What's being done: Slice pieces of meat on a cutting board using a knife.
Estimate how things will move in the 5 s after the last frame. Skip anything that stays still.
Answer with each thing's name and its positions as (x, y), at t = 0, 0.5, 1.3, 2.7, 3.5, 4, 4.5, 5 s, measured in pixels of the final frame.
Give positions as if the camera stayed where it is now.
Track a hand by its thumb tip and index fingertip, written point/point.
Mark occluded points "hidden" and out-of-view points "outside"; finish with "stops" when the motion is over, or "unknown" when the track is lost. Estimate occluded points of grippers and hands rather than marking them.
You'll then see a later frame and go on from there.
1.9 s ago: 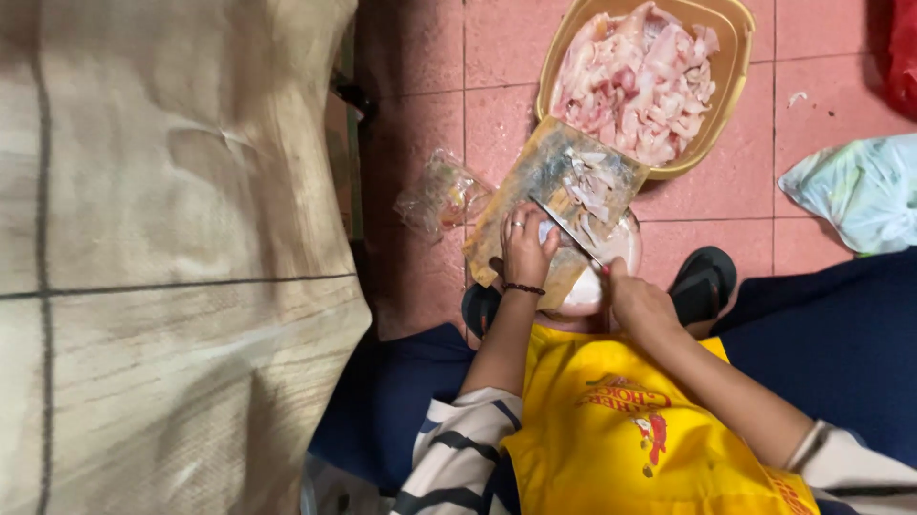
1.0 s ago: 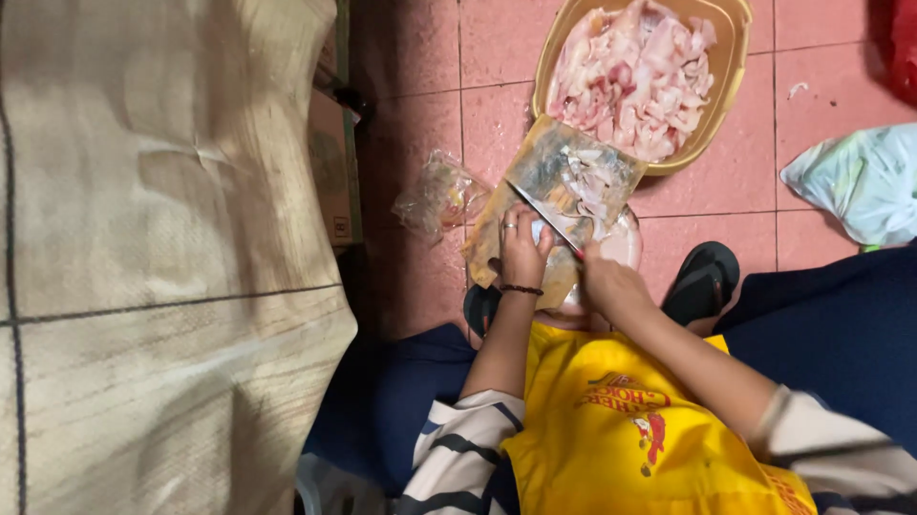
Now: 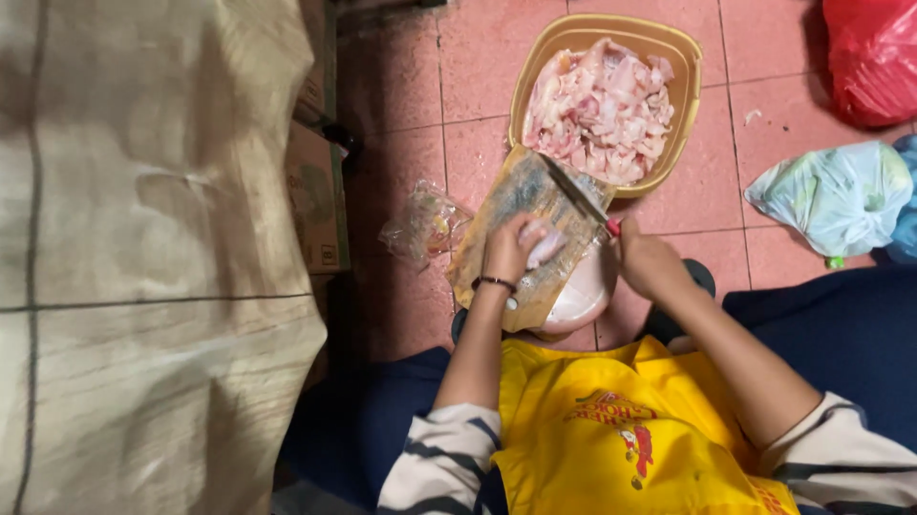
red-handled knife: (585, 200) (572, 230) (573, 236) (572, 218) (542, 214) (558, 236) (544, 223) (553, 233)
piece of raw meat: (543, 248) (544, 217) (540, 220) (538, 226) (543, 226) (537, 227) stops
left hand: (543, 235)/(538, 226) (554, 222)/(539, 203) (552, 227)/(538, 207) (516, 223)/(511, 203) (544, 226)/(538, 213) (542, 225)/(536, 215) stops
right hand: (614, 245)/(626, 240) (605, 271)/(611, 263) (614, 282)/(612, 271) (580, 264)/(591, 269) (563, 250)/(570, 255) (582, 276)/(593, 279) (572, 261)/(575, 262) (577, 267)/(591, 271)

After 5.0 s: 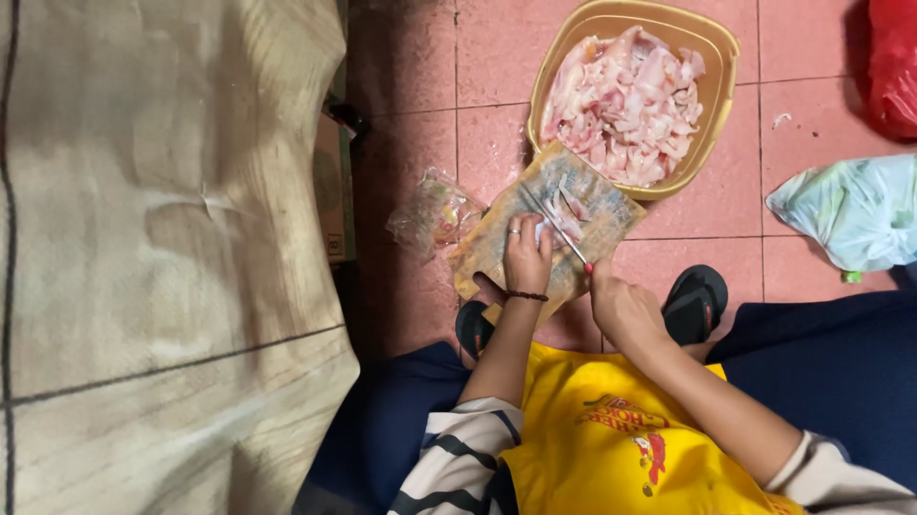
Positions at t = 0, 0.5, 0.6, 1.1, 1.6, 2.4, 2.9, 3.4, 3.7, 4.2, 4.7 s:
red-handled knife: (565, 237) (572, 242) (569, 241) (587, 263) (576, 253) (579, 231) (540, 219) (577, 226) (567, 252) (571, 263) (565, 232)
piece of raw meat: (545, 230) (547, 233) (546, 234) (549, 233) (544, 234) (542, 231) (536, 231) (535, 228) stops
left hand: (547, 230)/(543, 221) (544, 230)/(542, 220) (543, 231)/(542, 219) (544, 231)/(542, 222) (549, 230)/(544, 223) (542, 228)/(538, 223) (540, 231)/(537, 222) (536, 234)/(532, 226) (535, 234)/(530, 226) stops
right hand: (589, 276)/(602, 280) (607, 286)/(614, 288) (608, 279)/(614, 283) (625, 310)/(625, 299) (609, 316)/(615, 298) (600, 264)/(611, 272) (571, 259)/(573, 255) (602, 267)/(610, 266) (611, 296)/(609, 289) (605, 309)/(606, 303) (588, 280)/(601, 274)

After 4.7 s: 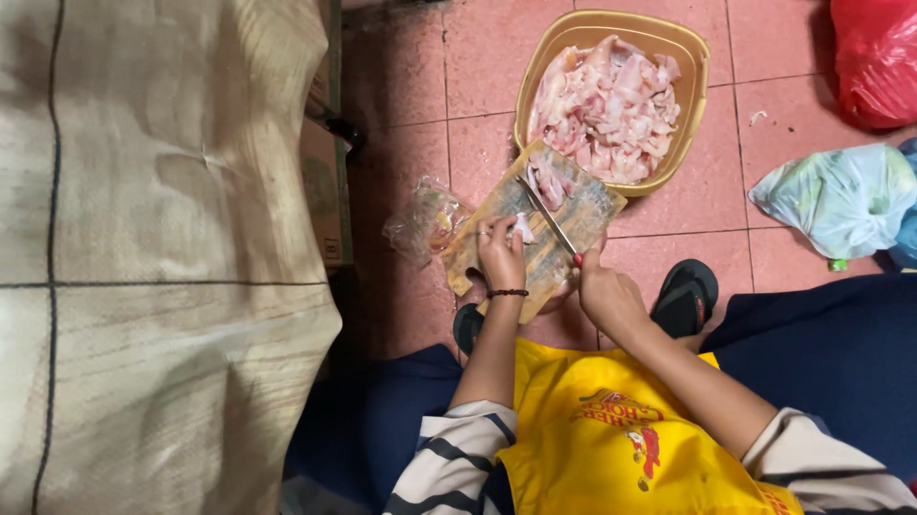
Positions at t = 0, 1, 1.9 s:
red-handled knife: (555, 229) (548, 249) (621, 139)
left hand: (522, 234)/(517, 221) (527, 230)/(522, 225) (505, 231)/(488, 217)
right hand: (579, 273)/(591, 268) (572, 291)/(583, 287) (659, 168)/(671, 165)

